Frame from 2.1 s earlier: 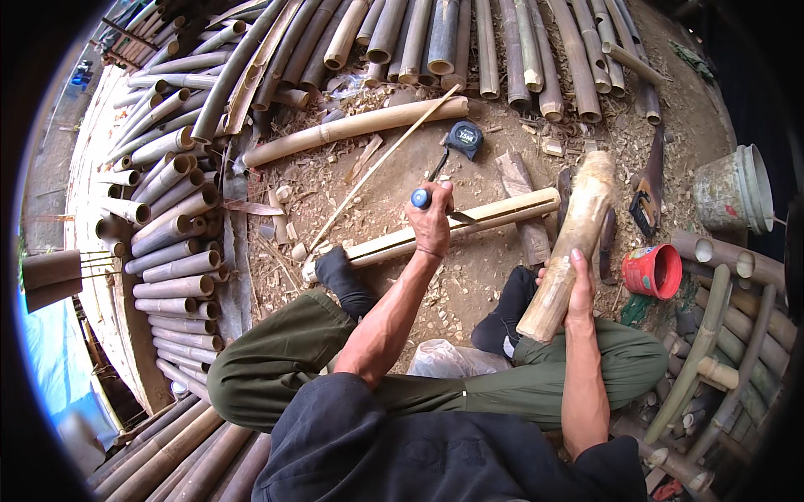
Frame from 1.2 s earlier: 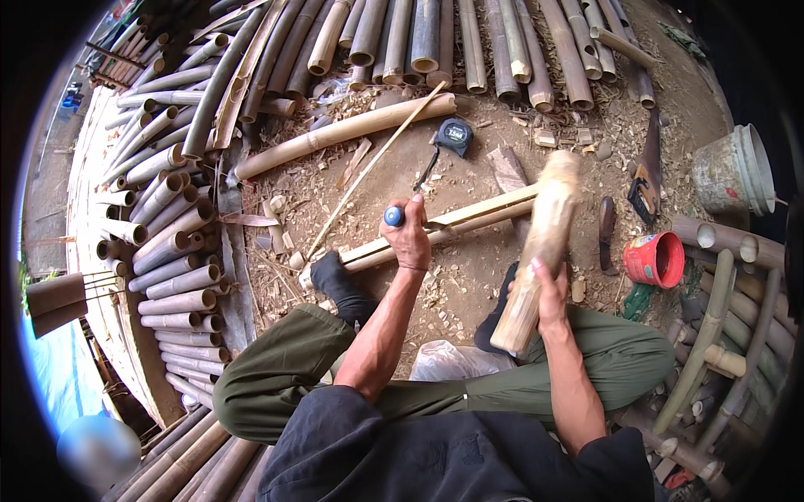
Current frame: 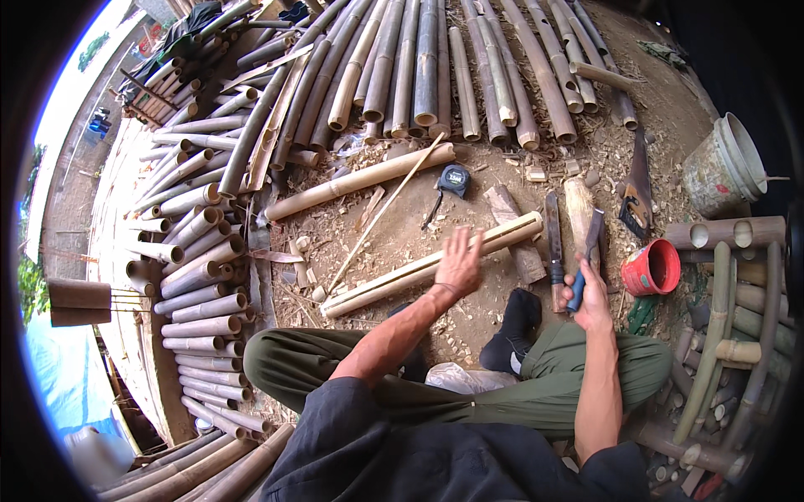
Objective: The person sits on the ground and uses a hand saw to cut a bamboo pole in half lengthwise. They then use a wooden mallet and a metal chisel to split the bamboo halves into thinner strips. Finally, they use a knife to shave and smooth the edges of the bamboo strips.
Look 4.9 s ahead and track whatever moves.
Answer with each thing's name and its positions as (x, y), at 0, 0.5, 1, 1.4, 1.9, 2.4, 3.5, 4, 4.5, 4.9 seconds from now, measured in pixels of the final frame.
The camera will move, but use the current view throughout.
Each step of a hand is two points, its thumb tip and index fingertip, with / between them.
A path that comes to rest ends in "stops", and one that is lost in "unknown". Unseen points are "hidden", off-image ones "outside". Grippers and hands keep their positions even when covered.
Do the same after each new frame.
blue-handled metal chisel: (585, 260) (593, 305) (539, 363) (526, 373) (505, 322) (490, 290) (453, 209) (513, 329) (504, 293) (500, 301)
pale bamboo tube with a lengthwise slit: (431, 266) (448, 203) (494, 320) (494, 311) (490, 305) (490, 303) (483, 290) (500, 304) (504, 305) (494, 295)
left hand: (477, 264)/(476, 228) (464, 181)/(456, 165) (473, 302)/(496, 308) (476, 295)/(492, 303) (475, 291)/(489, 298) (475, 291)/(487, 300) (468, 290)/(485, 297) (475, 298)/(508, 306) (483, 297)/(507, 307) (475, 284)/(501, 297)
right hand: (582, 262)/(575, 255) (599, 339)/(602, 312) (550, 402)/(553, 375) (534, 408)/(537, 384) (516, 348)/(516, 328) (500, 311)/(501, 294) (461, 220)/(465, 213) (526, 357)/(525, 335) (515, 317)/(514, 296) (511, 327)/(512, 308)

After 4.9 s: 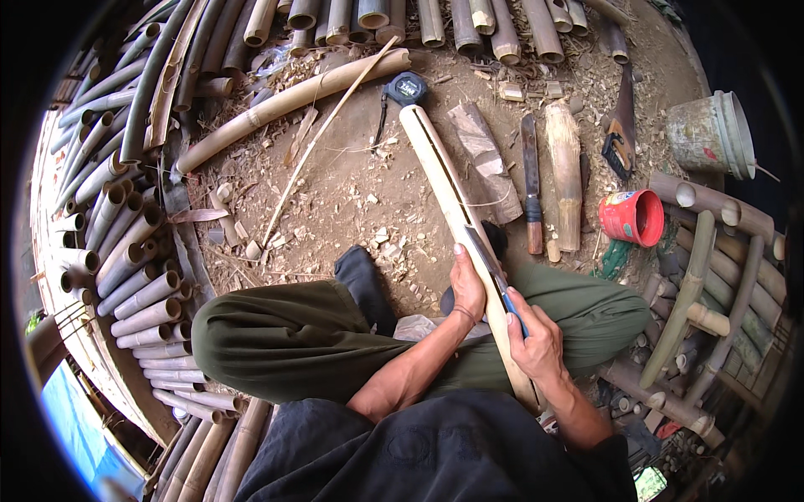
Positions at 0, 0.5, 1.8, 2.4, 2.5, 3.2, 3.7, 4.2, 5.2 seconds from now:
blue-handled metal chisel: (498, 280) (492, 274) (465, 149) (488, 254) (486, 251) (424, 134) (465, 133) (596, 142) (539, 349)
pale bamboo tube with a lengthwise slit: (475, 251) (473, 250) (476, 263) (477, 255) (476, 255) (476, 250) (507, 235) (630, 293) (500, 261)
left hand: (454, 245)/(487, 257) (453, 249)/(479, 253) (442, 250)/(486, 256) (451, 247)/(485, 252) (449, 244)/(485, 248) (443, 243)/(474, 250) (534, 215)/(455, 168) (417, 229)/(478, 219) (480, 235)/(504, 251)
right hand: (514, 318)/(514, 292) (509, 309)/(508, 281) (483, 193)/(486, 169) (505, 284)/(502, 260) (501, 280)/(500, 258) (433, 150)/(434, 135) (396, 41)/(485, 65) (517, 321)/(552, 206) (547, 386)/(555, 360)

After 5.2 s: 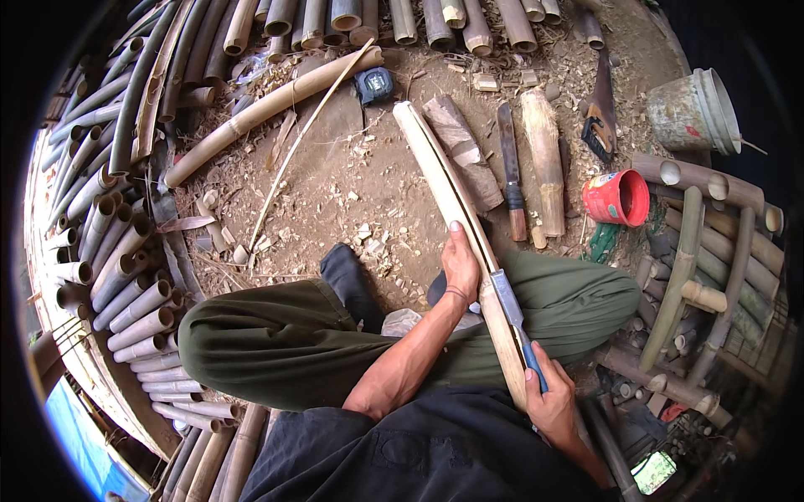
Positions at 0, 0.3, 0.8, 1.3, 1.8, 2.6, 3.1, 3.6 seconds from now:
blue-handled metal chisel: (520, 333) (508, 301) (488, 229) (435, 135) (511, 232) (487, 256) (414, 129) (498, 241)
pale bamboo tube with a lengthwise slit: (475, 248) (466, 239) (474, 246) (472, 238) (470, 237) (468, 239) (463, 230) (462, 235)
left hand: (452, 224)/(479, 239) (447, 219)/(469, 232) (451, 222)/(476, 233) (448, 223)/(470, 234) (437, 223)/(480, 230) (436, 217)/(476, 232) (437, 218)/(462, 229) (427, 221)/(472, 227)
right hand: (531, 371)/(537, 343) (521, 337)/(525, 311) (502, 258)/(503, 235) (448, 154)/(450, 141) (529, 271)/(531, 238) (499, 284)/(498, 258) (423, 149)/(426, 130) (519, 279)/(519, 245)

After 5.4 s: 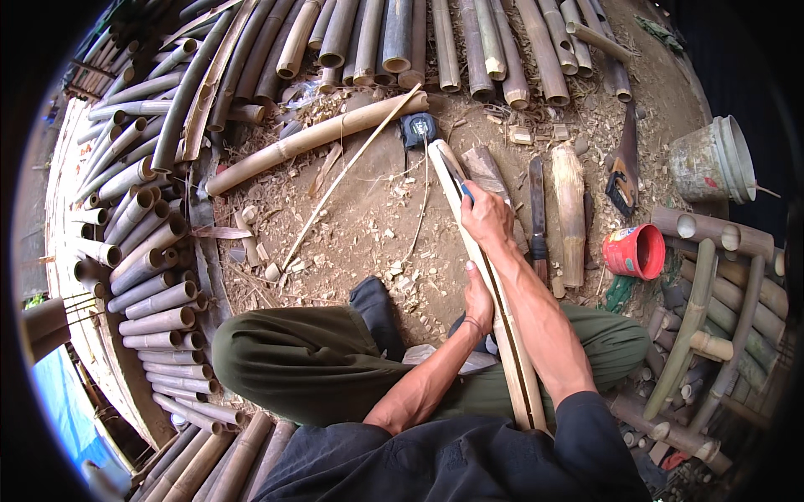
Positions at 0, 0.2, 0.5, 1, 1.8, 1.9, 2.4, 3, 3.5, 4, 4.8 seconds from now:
blue-handled metal chisel: (459, 183) (463, 177) (546, 237) (529, 302) (496, 210) (498, 209) (483, 175) (513, 187) (488, 206) (475, 175) (699, 167)
left hand: (466, 261)/(491, 272) (471, 261)/(495, 268) (484, 265)/(507, 276) (492, 261)/(504, 275) (491, 257)/(503, 263) (493, 257)/(505, 266) (490, 253)/(503, 265) (483, 258)/(506, 270) (484, 259)/(495, 259) (485, 258)/(500, 266) (495, 241)/(510, 257)
right hand: (468, 197)/(468, 183) (467, 184)/(466, 173) (550, 281)/(560, 243) (536, 341)/(538, 319) (505, 231)/(506, 213) (509, 232)/(510, 214) (495, 195)/(495, 178) (525, 222)/(529, 198) (496, 228)/(498, 208) (485, 196)/(487, 179) (707, 213)/(703, 190)

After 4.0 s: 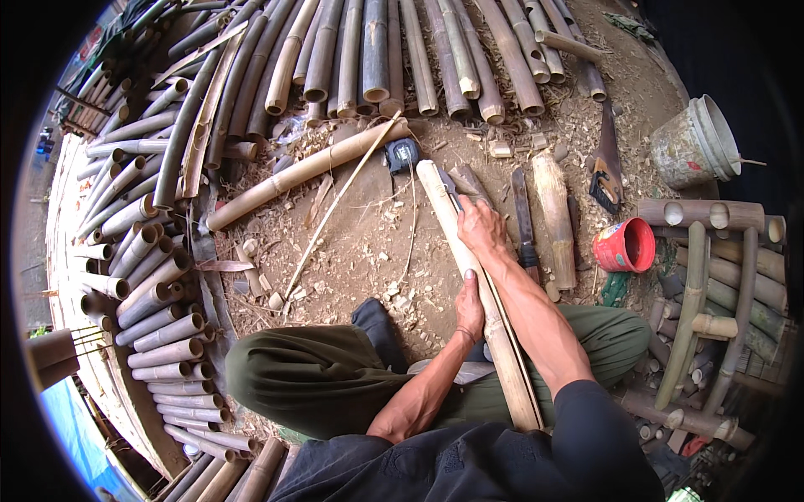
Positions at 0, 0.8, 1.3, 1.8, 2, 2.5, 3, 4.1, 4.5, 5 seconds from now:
blue-handled metal chisel: (452, 195) (669, 163) (584, 311) stops
pale bamboo tube with a lengthwise slit: (485, 292) (474, 287) (443, 138) (393, 257) (388, 264) (405, 250) stops
long thin bamboo strip: (333, 203) (333, 203) (333, 203) (333, 203) (333, 203) (315, 199) (379, 74) (600, 116) (449, 143) (431, 183)
machete knife with wooden handle: (524, 227) (524, 227) (524, 227) (524, 227) (524, 227) (524, 227) (550, 241) (564, 285) (564, 281) (548, 287)
left hand: (467, 272)/(485, 278) (470, 255)/(488, 268) (517, 88)/(467, 80) (397, 284)/(396, 248) (395, 286)/(387, 252) (294, 224)/(304, 219) (407, 97)/(403, 65) (602, 136)/(602, 121) (458, 143)/(452, 133) (434, 170)/(432, 172)
right hand: (462, 214)/(463, 198) (671, 198)/(667, 176) (603, 313)/(611, 300) (566, 318)/(578, 305) (562, 317)/(576, 303) (523, 271)/(537, 244) (554, 285)/(564, 268) (560, 333)/(564, 321) (562, 328)/(565, 321) (557, 322)/(563, 316)

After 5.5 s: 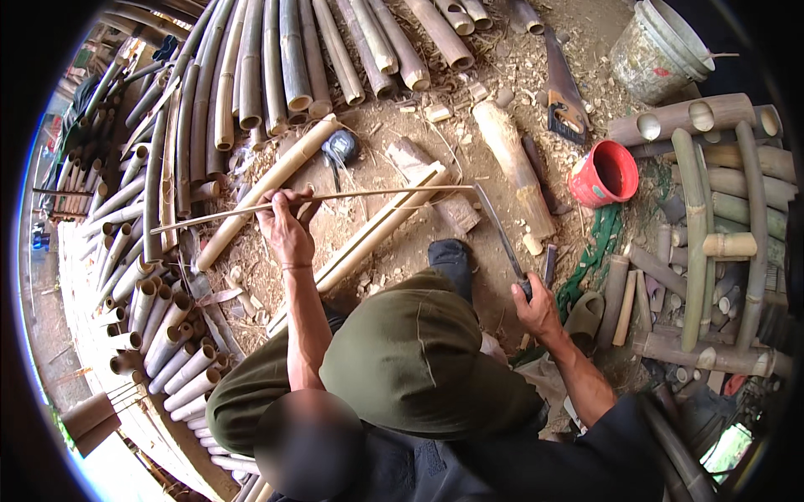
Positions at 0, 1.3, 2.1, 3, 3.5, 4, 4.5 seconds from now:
long thin bamboo strip: (295, 201) (348, 66) (413, 68) (426, 142) (389, 166) (384, 113) (395, 109)
machete knife with wooden handle: (506, 245) (536, 223) (624, 126) hidden hidden hidden hidden
left hand: (274, 194)/(278, 191) (363, 75)/(369, 61) (419, 101)/(420, 93) (408, 208)/(400, 196) (370, 217)/(365, 209) (376, 150)/(374, 142) (394, 137)/(388, 136)
right hand: (512, 292)/(524, 287) (533, 279)/(535, 282) (601, 227)/(608, 195) (508, 310)/(518, 289) (521, 315)/(532, 293) unknown

